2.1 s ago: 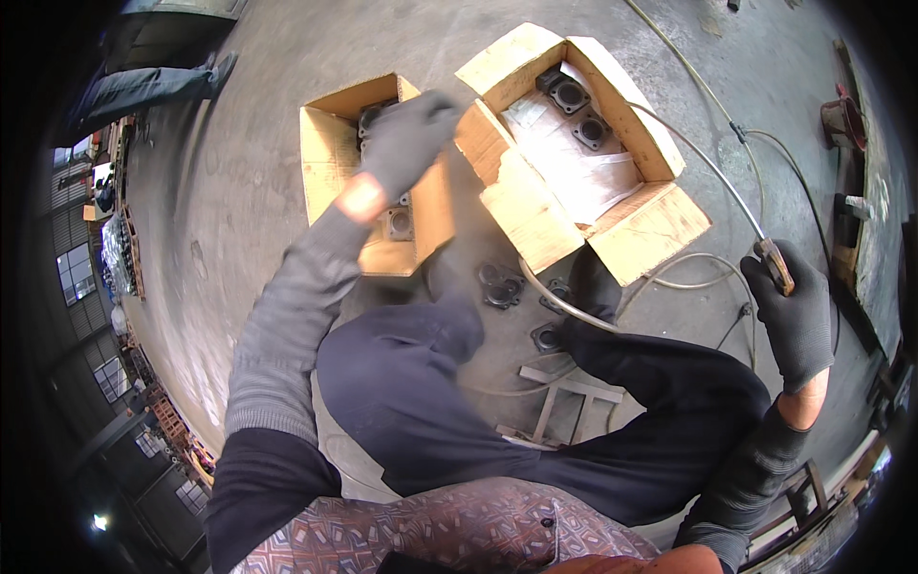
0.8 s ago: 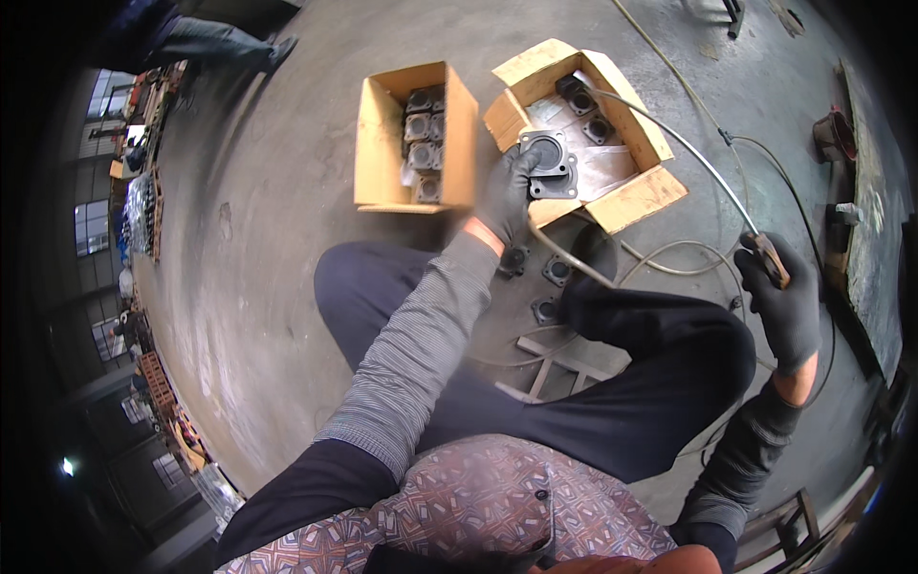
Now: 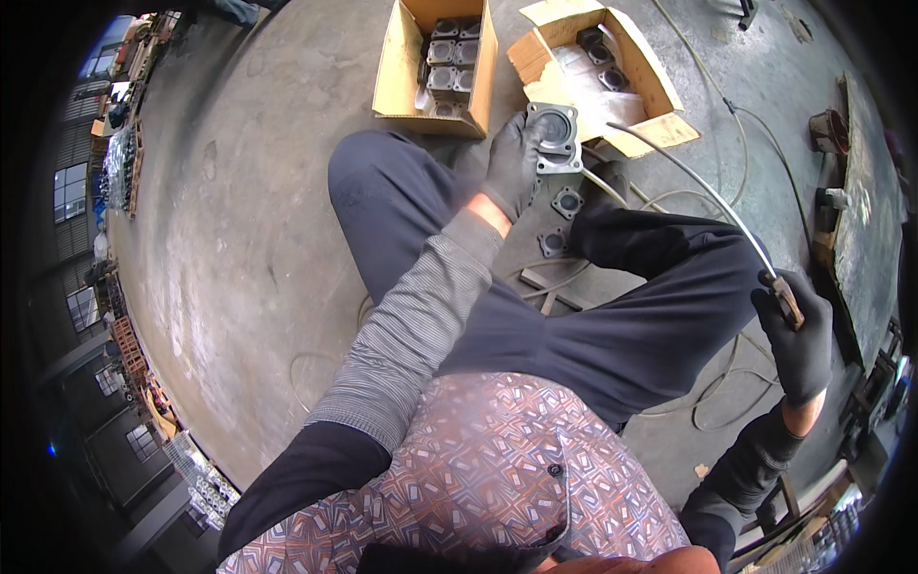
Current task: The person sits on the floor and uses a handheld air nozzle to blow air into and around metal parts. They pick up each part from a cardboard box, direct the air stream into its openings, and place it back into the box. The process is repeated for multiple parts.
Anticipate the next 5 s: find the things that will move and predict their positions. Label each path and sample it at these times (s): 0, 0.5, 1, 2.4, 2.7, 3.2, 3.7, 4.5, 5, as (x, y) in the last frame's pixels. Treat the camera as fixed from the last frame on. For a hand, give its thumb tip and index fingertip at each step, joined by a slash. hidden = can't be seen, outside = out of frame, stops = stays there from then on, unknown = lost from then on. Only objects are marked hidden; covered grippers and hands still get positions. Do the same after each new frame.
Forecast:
air blow gun with long curved nozzle: (775, 278) (730, 284) (761, 303) (741, 106) (700, 92) (706, 97) (710, 109) (748, 119) (752, 127)
square metal flange parts: (554, 136) (533, 132) (533, 133) (380, 59) (424, 113) (442, 127) (443, 124) (444, 110) (444, 110)
left hand: (543, 118)/(558, 116) (525, 117)/(538, 113) (512, 114)/(544, 110) (384, 50)/(384, 39) (427, 108)/(426, 101) (436, 119)/(432, 113) (442, 125)/(431, 123) (589, 72)/(588, 78) (595, 72)/(594, 70)
right hand: (748, 303)/(757, 284) (729, 308)/(737, 282) (751, 321)/(762, 296) (729, 127)/(725, 108) (687, 107)/(688, 93) (696, 115)/(691, 95) (700, 126)/(697, 107) (729, 128)/(734, 120) (733, 134)/(738, 124)

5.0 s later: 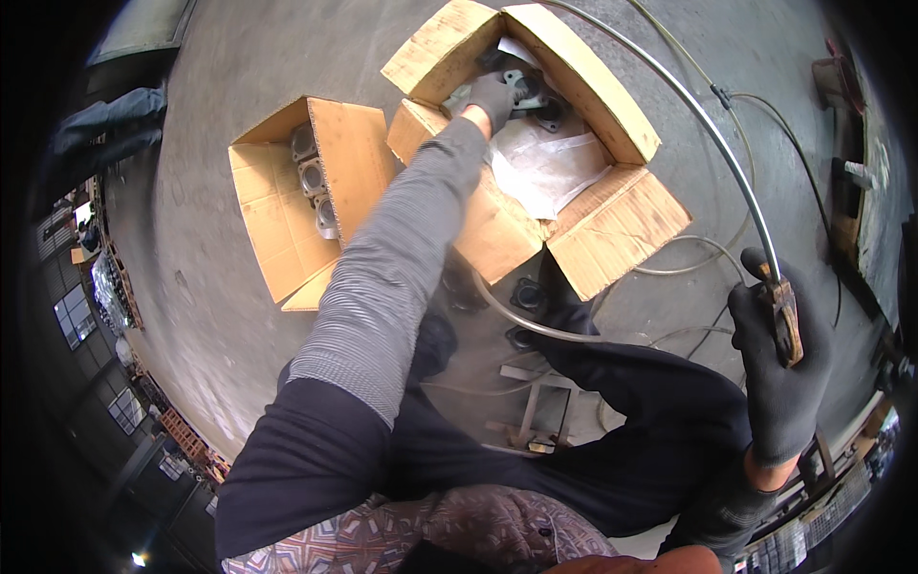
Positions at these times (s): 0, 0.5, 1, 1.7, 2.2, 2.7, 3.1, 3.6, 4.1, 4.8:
air blow gun with long curved nozzle: (776, 278) (791, 282) (798, 277) (698, 332) (663, 535) outside (635, 566) (649, 553) (662, 512) (688, 331)
square metal flange parts: (522, 90) (531, 99) (535, 93) (447, 233) (409, 438) (396, 500) (382, 505) (377, 496) (295, 482) (367, 232)
left hand: (523, 91)/(523, 86) (543, 104)/(530, 94) (550, 102)/(545, 95) (439, 198)/(452, 179) (394, 387)/(402, 364) (359, 448)/(377, 422) (352, 458)/(365, 423) (360, 437)/(362, 415) (284, 403)/(295, 388) (369, 232)/(380, 224)
right hand: (739, 301)/(753, 264) (755, 319)/(767, 274) (764, 300)/(769, 263) (676, 383)/(687, 354) (653, 544)/(670, 532) outside (633, 569)/(638, 569) (643, 556)/(651, 552) (655, 521)/(660, 505) (654, 355)/(651, 301)

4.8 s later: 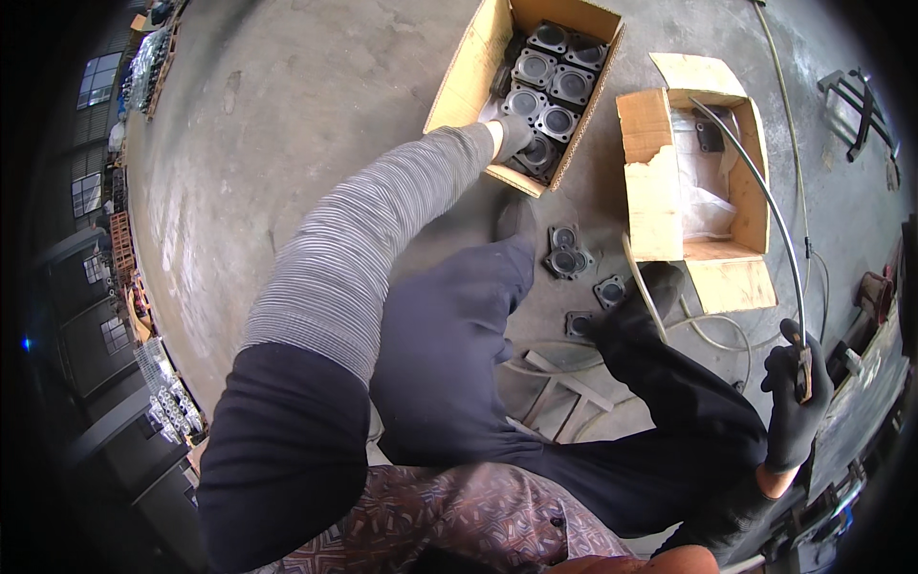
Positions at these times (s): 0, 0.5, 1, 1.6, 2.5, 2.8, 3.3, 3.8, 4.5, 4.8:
air blow gun with long curved nozzle: (803, 347) (803, 352) (800, 350) (796, 350) (797, 364) (808, 364) (817, 335) (792, 371) (789, 377) (736, 389)
square metal flange parts: (531, 146) (533, 154) (507, 144) stops
square metal flange part: (710, 138) (710, 138) (710, 138) (710, 138) (710, 138) (710, 138) (708, 137) (710, 143) (667, 157) (663, 158)
left hand: (509, 149)/(520, 150) (517, 154)/(516, 154) (510, 149)/(503, 133) (503, 122)/(494, 115) (584, 254)/(591, 240) (605, 279)/(601, 265) (714, 151)/(708, 136) (708, 141)/(708, 145) (654, 145)/(672, 144) (664, 133)/(678, 144)
right hand: (778, 357)/(788, 323) (778, 364)/(786, 327) (774, 362)/(782, 326) (772, 363)/(780, 328) (772, 382)/(785, 353) (790, 370)/(800, 354) (796, 376)/(815, 348) (774, 396)/(788, 378) (763, 397)/(776, 380) (735, 411)/(748, 386)

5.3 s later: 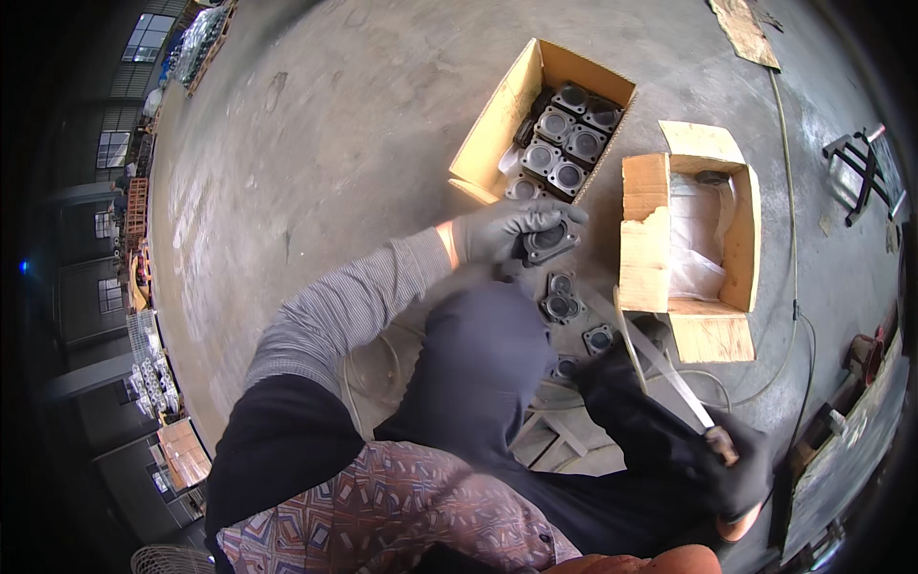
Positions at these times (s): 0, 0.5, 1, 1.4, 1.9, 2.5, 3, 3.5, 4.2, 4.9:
air blow gun with long curved nozzle: (710, 426) (752, 400) (753, 403) (753, 403) (762, 405) (794, 422) (796, 416) (762, 452) (705, 559) (646, 561)
square metal flange part: (546, 240) (511, 133) (517, 188) (518, 192) stops
dark metal flange part: (711, 178) (711, 178) (711, 178) (711, 178) (711, 178) (706, 177) (713, 191) (703, 230) (621, 315) (575, 323)
left hand: (560, 219)/(582, 227) (509, 128)/(509, 121) (501, 186)/(505, 185) (503, 190)/(500, 188) (530, 141)/(527, 143) (708, 193)/(709, 181) (709, 193)/(707, 193) (700, 221)/(709, 214) (620, 300)/(648, 291) (560, 294)/(592, 291)
right hand: (696, 449)/(704, 418) (736, 413)/(743, 386) (733, 415)/(741, 393) (733, 415)/(741, 393) (742, 416)/(750, 396) (771, 418)/(784, 400) (775, 415)/(785, 398) (745, 467)/(757, 455) (679, 565)/(694, 556) (636, 569)/(652, 558)

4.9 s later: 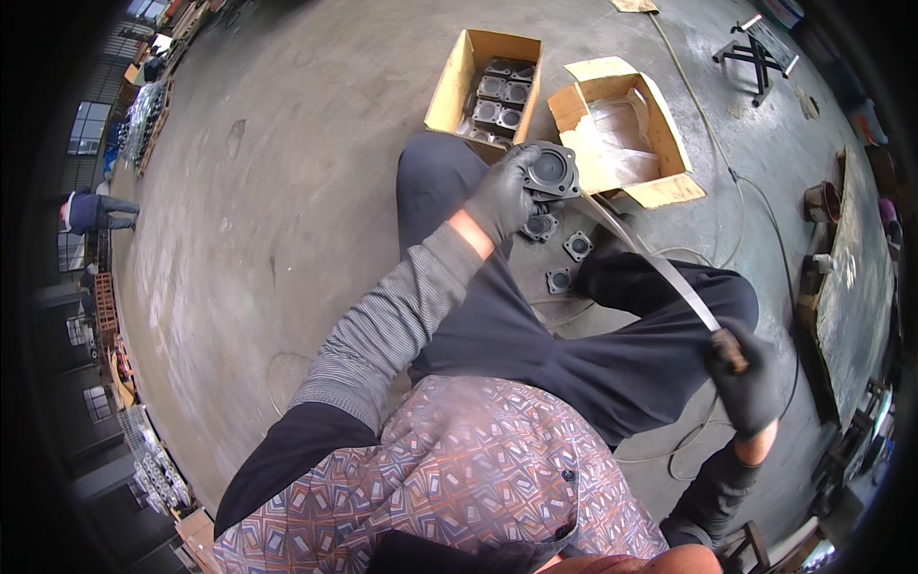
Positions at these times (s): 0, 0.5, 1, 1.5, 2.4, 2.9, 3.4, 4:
air blow gun with long curved nozzle: (717, 331) (705, 131) (692, 150) (699, 163) stops
dark metal flange part: (549, 171) (451, 82) (463, 110) (459, 120) hidden hidden hidden hidden
left hand: (531, 146)/(552, 143) (445, 70)/(444, 55) (462, 116)/(457, 113) (458, 121)/(459, 120) (456, 140)/(455, 137) (460, 138)/(459, 134) (460, 135)/(456, 128) (490, 85)/(477, 83)
right hand: (714, 346)/(719, 325) (690, 152)/(693, 140) (683, 161)/(680, 149) (689, 179)/(686, 161) stops

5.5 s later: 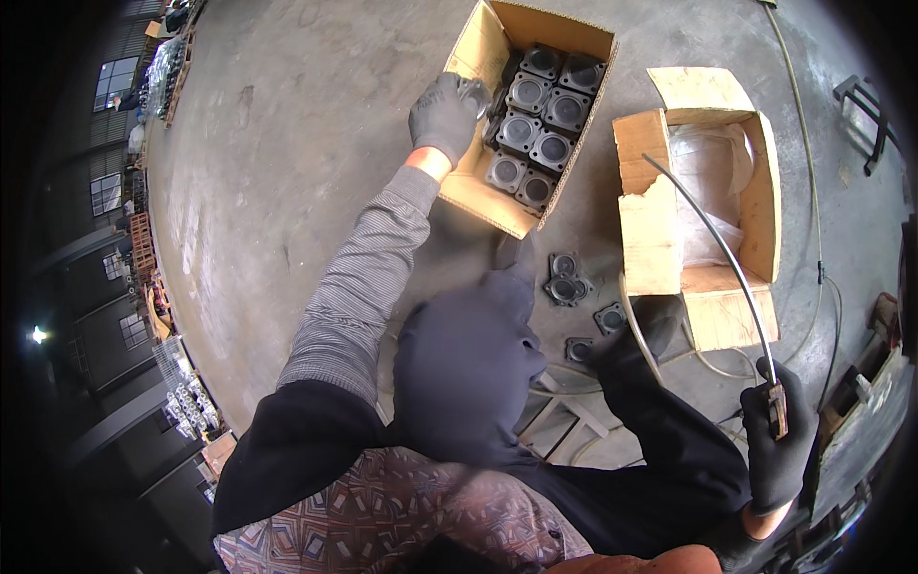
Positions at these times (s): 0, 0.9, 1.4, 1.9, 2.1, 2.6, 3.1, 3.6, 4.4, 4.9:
left hand: (471, 98)/(454, 86) (483, 135)/(485, 126) (490, 135)/(490, 120) (489, 146)/(490, 129) (486, 149)/(492, 126) (486, 144)/(489, 133) (481, 162)/(479, 155) (492, 150)/(491, 149) (590, 70)/(569, 67) (586, 72)/(570, 69)

